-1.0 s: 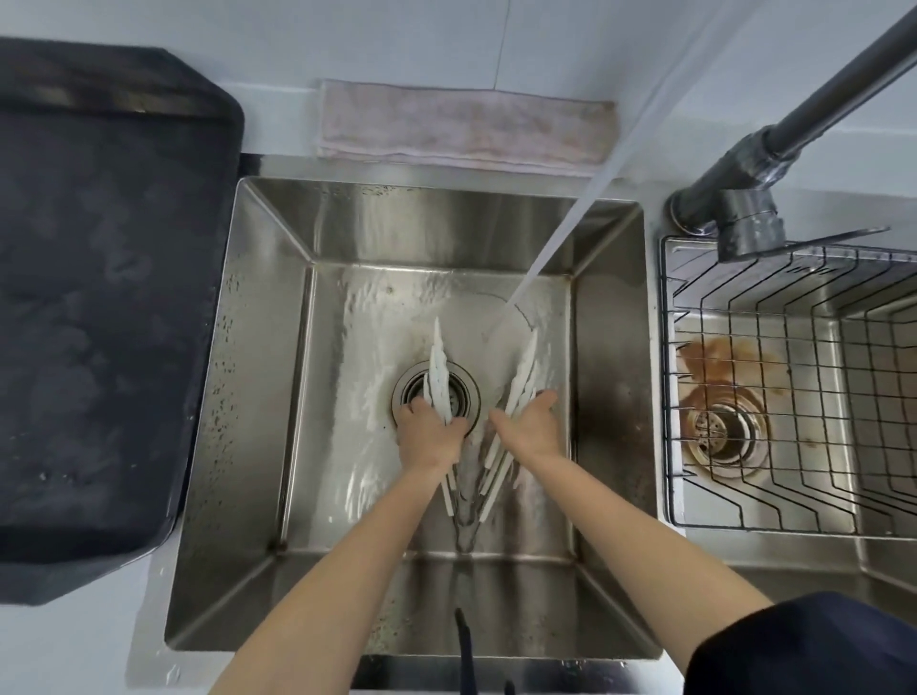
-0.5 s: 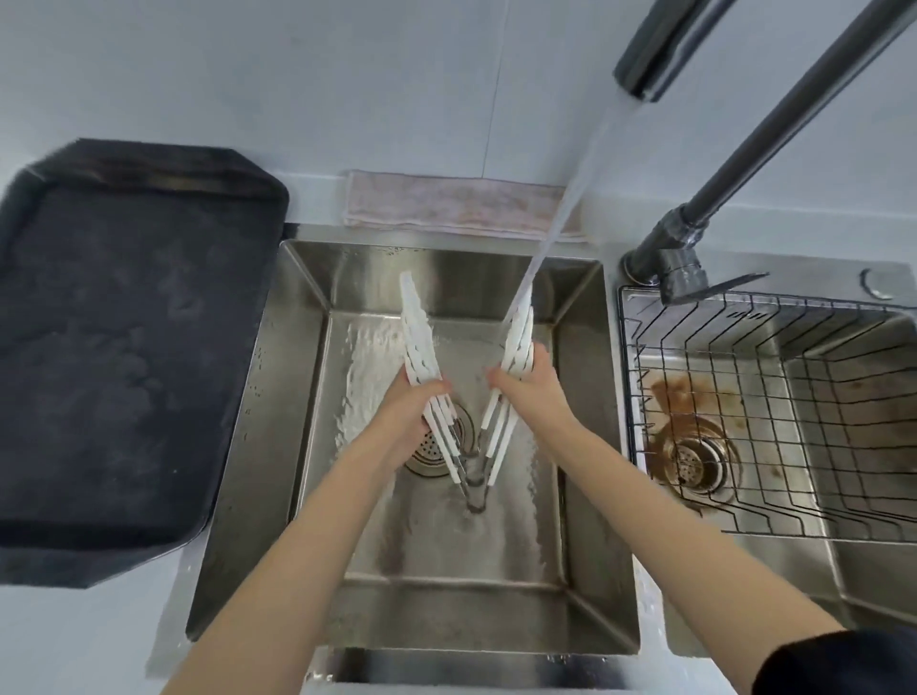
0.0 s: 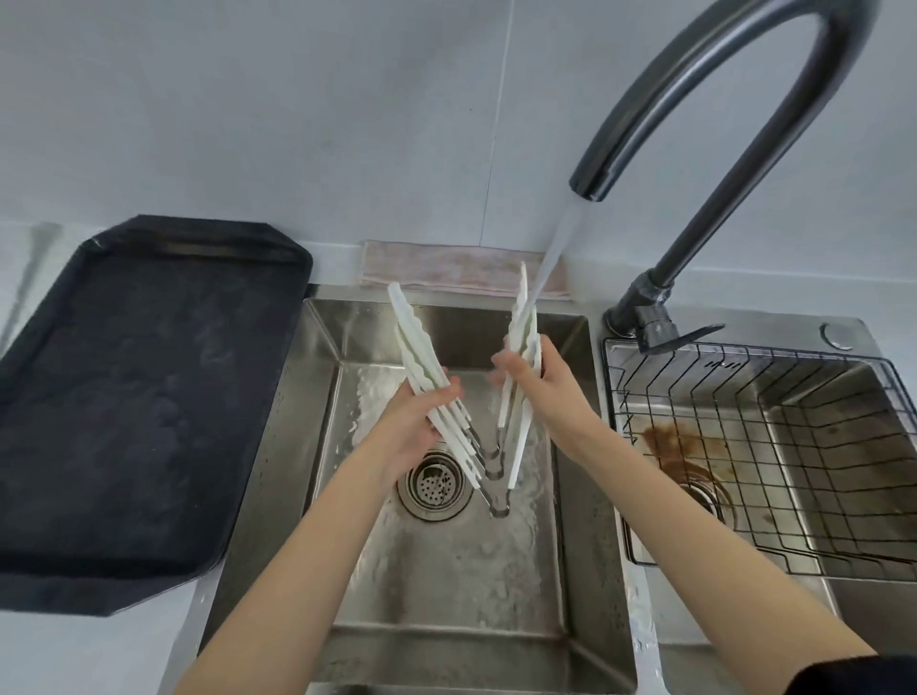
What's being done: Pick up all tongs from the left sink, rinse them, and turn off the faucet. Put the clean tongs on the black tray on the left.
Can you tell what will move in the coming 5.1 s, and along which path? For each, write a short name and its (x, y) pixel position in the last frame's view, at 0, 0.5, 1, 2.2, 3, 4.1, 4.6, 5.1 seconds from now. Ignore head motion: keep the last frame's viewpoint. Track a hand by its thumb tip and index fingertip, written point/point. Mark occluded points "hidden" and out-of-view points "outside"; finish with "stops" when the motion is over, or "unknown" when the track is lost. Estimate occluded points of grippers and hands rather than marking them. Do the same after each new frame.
bunch of white tongs: (477, 391) (520, 409) (547, 397) (472, 366) (498, 388) (485, 421) (488, 464) (481, 474)
left hand: (464, 391)/(455, 376) (506, 373)/(505, 359) (563, 311)/(559, 322) (448, 351)/(463, 356) (483, 369)/(499, 365) (464, 410)/(474, 401) (473, 481)/(474, 469) (468, 489)/(468, 476)
right hand: (497, 350)/(500, 348) (542, 388)/(556, 389) (565, 388)/(579, 385) (491, 319)/(496, 316) (700, 320)/(696, 309) (492, 428)/(559, 379) (504, 474)/(518, 438) (497, 484)/(514, 450)

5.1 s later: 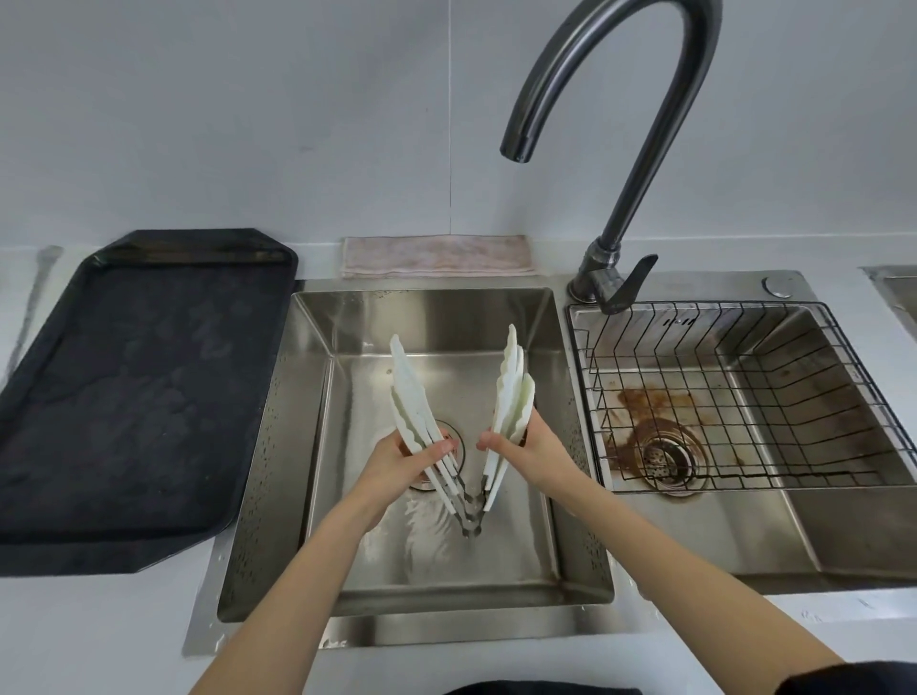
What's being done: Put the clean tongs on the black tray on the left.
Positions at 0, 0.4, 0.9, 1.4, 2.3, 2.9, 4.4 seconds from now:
bunch of white tongs: (463, 427) (468, 438) (458, 426) (375, 401) (211, 347) (215, 365) (213, 326)
left hand: (452, 440)/(451, 431) (450, 431)/(452, 430) (441, 438)/(442, 416) (354, 403)/(358, 382) (192, 345)/(201, 338) (199, 362)/(174, 359) (205, 327)/(174, 289)
right hand: (476, 432)/(491, 406) (490, 421)/(490, 423) (476, 423)/(476, 423) (404, 397)/(401, 387) (235, 342)/(228, 339) (212, 338)/(277, 320) (225, 338)/(251, 281)

